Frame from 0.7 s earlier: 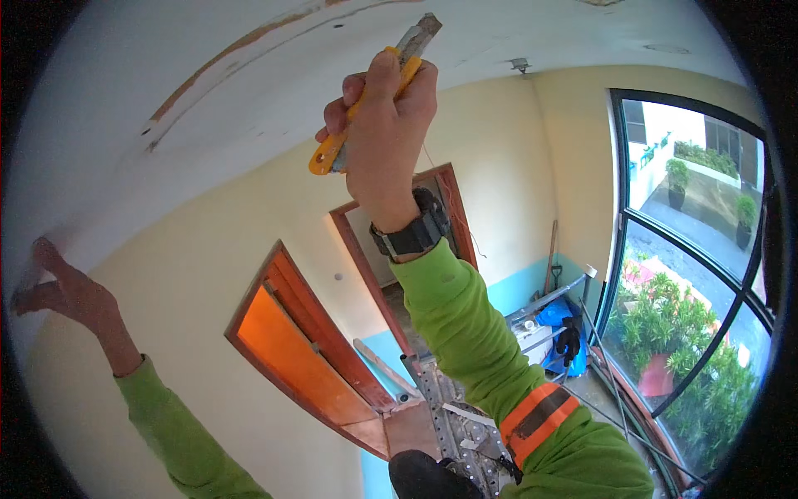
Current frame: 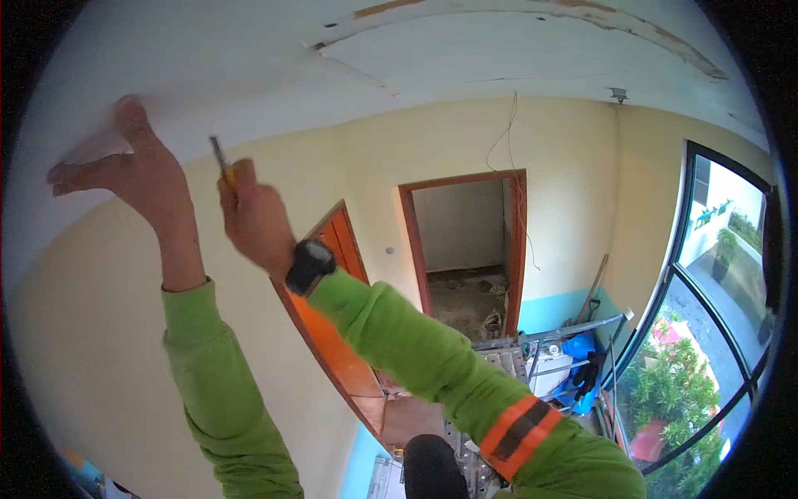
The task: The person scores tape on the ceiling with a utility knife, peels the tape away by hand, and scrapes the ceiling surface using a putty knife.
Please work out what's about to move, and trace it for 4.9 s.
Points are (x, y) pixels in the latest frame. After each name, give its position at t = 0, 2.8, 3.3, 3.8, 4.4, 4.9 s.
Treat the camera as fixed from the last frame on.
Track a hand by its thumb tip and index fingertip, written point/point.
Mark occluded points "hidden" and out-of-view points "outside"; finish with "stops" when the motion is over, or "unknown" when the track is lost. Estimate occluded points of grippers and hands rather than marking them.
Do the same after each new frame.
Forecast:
yellow utility knife: (227, 175) hidden (638, 226) (579, 417) (576, 422) (573, 424)
narrow white paper tape strip: (374, 27) (374, 27) (374, 27) (355, 45) (353, 50) (344, 48)
right hand: (225, 186)/(236, 177) (429, 269)/(433, 264) (647, 213)/(642, 211) (579, 406)/(577, 409) (578, 413)/(573, 415) (577, 413)/(572, 413)

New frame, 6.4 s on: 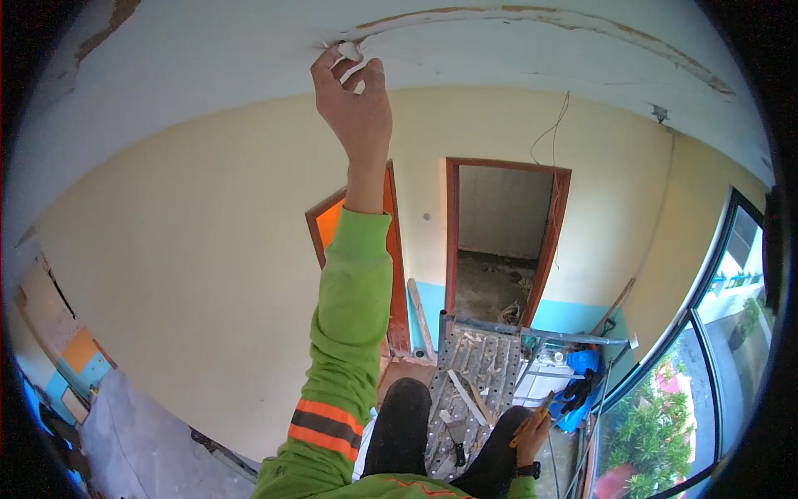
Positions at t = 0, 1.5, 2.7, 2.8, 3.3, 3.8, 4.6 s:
yellow utility knife: (534, 419) (503, 384) (505, 408) (505, 408) (495, 409) (495, 412) (528, 394)
narrow white paper tape strip: (362, 52) (382, 45) (492, 103) (491, 172) hidden hidden hidden
left hand: (370, 60)/(348, 52) (383, 57)/(376, 58) (457, 161)/(457, 157) (454, 194)/(456, 189) (494, 178)/(498, 142) (543, 39)/(547, 28) (555, 70)/(557, 58)
right hand: (539, 413)/(534, 413) (500, 382)/(496, 388) (499, 411)/(497, 414) (501, 412)/(500, 414) (492, 412)/(493, 416) (493, 414)/(497, 416) (520, 398)/(520, 402)

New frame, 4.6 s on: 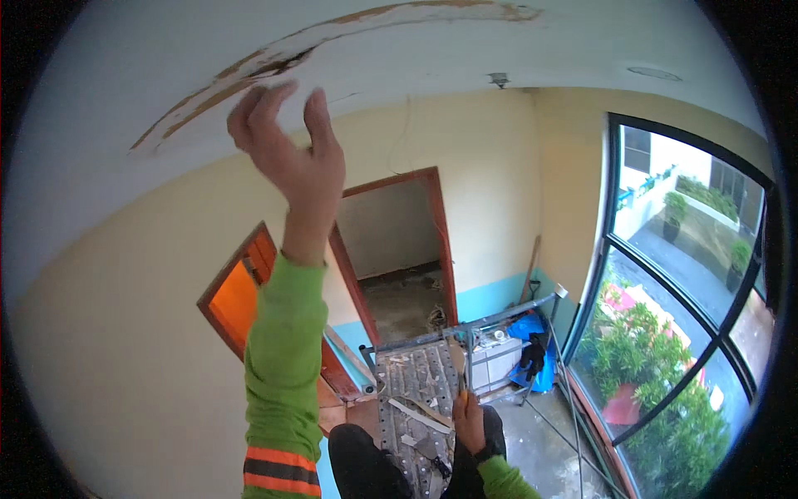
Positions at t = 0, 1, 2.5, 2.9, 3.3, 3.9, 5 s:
yellow utility knife: (464, 394) (368, 379) (359, 390) (357, 393) (358, 393) (374, 389) (361, 390)
long white and brown tape strip: (418, 22) (440, 21) (475, 45) (426, 77) (388, 278) hidden hidden
small white tape scrap: hidden hidden hidden hidden (280, 63) (280, 63) (303, 63)
left hand: (321, 96)/(312, 85) (345, 368)/(356, 365) (334, 379)/(348, 376) (332, 381)/(344, 378) (332, 380)/(345, 380) (350, 377)/(364, 374) (331, 381)/(345, 378)
right hand: (458, 401)/(460, 404) (512, 51)/(524, 24) (504, 73)/(505, 65) (467, 142)/(469, 132) (447, 297)/(444, 286) (434, 202)/(436, 183) (295, 88)/(312, 75)

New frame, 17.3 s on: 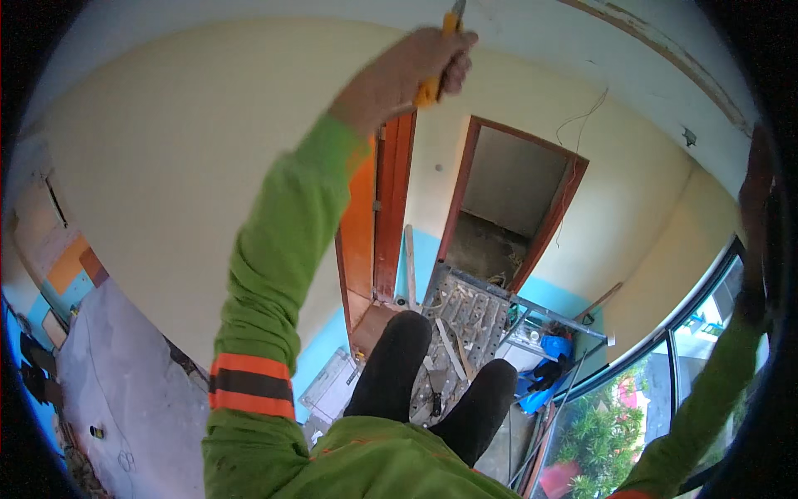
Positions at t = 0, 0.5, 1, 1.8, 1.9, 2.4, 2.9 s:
yellow utility knife: (439, 56) (541, 226) (527, 301) (507, 293) (505, 292) (496, 305) (492, 311)
wide white paper tape strip: hidden hidden hidden hidden outside (479, 35) (484, 42)
left hand: (484, 36)/(476, 61) (547, 201)/(544, 196) outside outside outside (465, 59)/(473, 55) (463, 74)/(472, 69)

